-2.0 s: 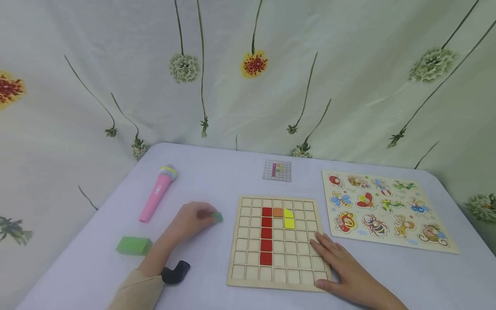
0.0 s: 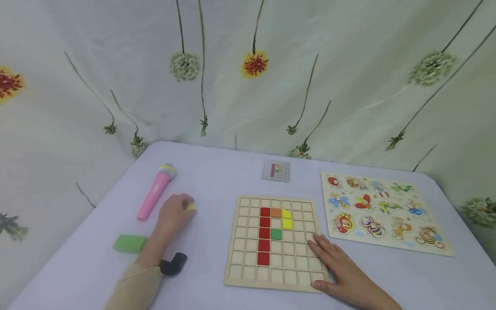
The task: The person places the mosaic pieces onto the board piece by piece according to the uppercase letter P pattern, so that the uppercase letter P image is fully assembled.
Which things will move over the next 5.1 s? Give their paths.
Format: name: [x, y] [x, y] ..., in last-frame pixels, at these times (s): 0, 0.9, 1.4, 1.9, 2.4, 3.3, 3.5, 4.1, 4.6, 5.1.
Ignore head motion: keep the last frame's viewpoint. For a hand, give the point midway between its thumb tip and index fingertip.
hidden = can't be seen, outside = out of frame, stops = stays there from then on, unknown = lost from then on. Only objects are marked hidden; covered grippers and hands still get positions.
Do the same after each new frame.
yellow quarter-circle mosaic tile: [191, 207] [219, 210] [218, 210] [209, 212] [200, 215] [211, 216] [210, 215] [211, 213] [211, 213] [227, 205]
left hand: [182, 205] [194, 203] [209, 209] [209, 209] [204, 211] [207, 212] [205, 210] [205, 211] [205, 211] [221, 206]

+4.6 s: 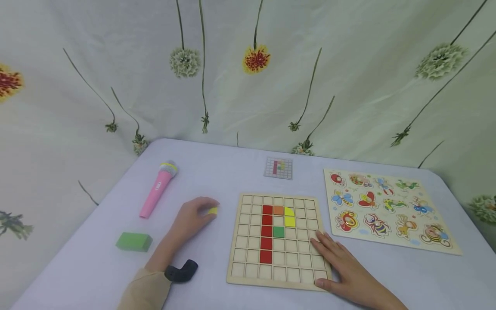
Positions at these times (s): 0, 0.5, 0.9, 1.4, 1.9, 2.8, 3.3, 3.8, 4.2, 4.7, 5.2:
yellow quarter-circle mosaic tile: [213, 211] [229, 203] [272, 209] [290, 227] [291, 234] stops
left hand: [207, 209] [223, 204] [265, 207] [284, 222] [284, 228] [288, 233] [283, 231] [280, 231] [279, 228] [282, 237] [260, 209]

